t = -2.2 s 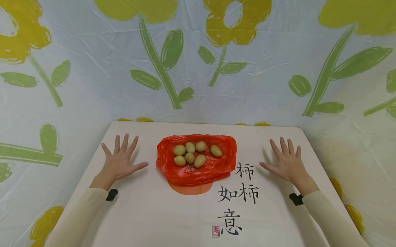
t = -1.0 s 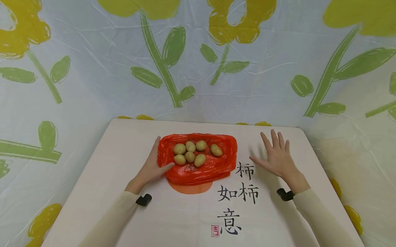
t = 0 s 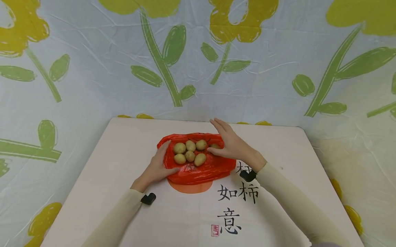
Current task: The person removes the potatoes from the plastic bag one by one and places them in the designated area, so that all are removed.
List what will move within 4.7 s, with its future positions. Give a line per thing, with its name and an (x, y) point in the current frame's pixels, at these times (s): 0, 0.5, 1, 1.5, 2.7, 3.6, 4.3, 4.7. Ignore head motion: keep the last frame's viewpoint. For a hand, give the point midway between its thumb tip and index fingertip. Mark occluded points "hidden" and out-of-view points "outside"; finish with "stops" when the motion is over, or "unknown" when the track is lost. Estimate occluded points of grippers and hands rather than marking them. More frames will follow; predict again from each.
small yellow-brown potato: (190, 156) (190, 156) (190, 156) (189, 156) (191, 155) (215, 133) (234, 133) (242, 137)
right hand: (210, 135) (199, 135) (186, 144) (187, 155) (191, 155) (215, 134) (235, 133) (243, 136)

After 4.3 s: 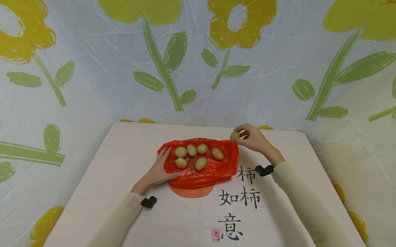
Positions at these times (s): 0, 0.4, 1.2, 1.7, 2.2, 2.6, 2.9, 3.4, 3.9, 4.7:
small yellow-brown potato: (235, 137) (243, 140) (249, 151) stops
right hand: (235, 137) (244, 140) (249, 149) (249, 148) (248, 149) (248, 150) (249, 147) (250, 143) (237, 133) (210, 137)

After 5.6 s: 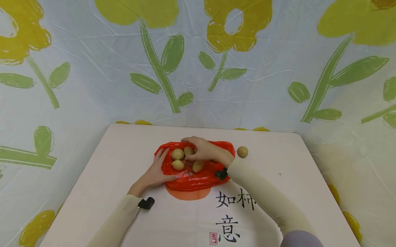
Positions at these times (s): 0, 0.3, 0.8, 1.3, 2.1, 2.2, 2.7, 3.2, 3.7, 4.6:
plump yellow potato: (178, 154) (178, 154) (178, 154) (176, 154) (177, 154) (176, 154) (185, 143) (212, 132) (232, 133) (251, 143)
right hand: (184, 150) (181, 153) (177, 152) (176, 155) (176, 155) (175, 154) (185, 144) (213, 132) (233, 134) (253, 144)

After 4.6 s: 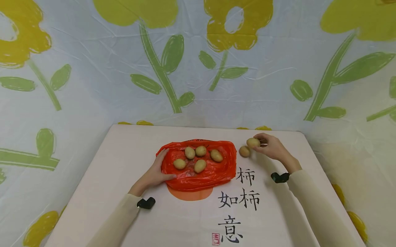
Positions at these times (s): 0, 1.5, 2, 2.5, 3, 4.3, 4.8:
plump yellow potato: (253, 143) (256, 153) stops
right hand: (255, 143) (258, 151) (256, 146) (248, 136) (231, 131) (192, 143) (189, 148)

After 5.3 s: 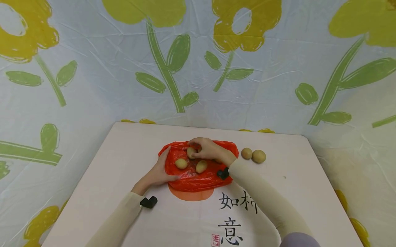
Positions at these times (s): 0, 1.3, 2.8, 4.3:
oval pale yellow potato: (192, 153) (191, 153) (200, 144) (235, 139)
right hand: (190, 151) (189, 154) (199, 146) (234, 141)

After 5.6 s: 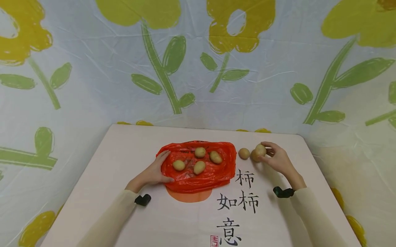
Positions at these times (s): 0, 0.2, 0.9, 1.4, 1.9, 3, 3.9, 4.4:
oval pale yellow potato: (260, 150) (263, 151) (269, 157) stops
right hand: (261, 151) (264, 151) (269, 156) (269, 157) (269, 153) (230, 137) (184, 150) (178, 158)

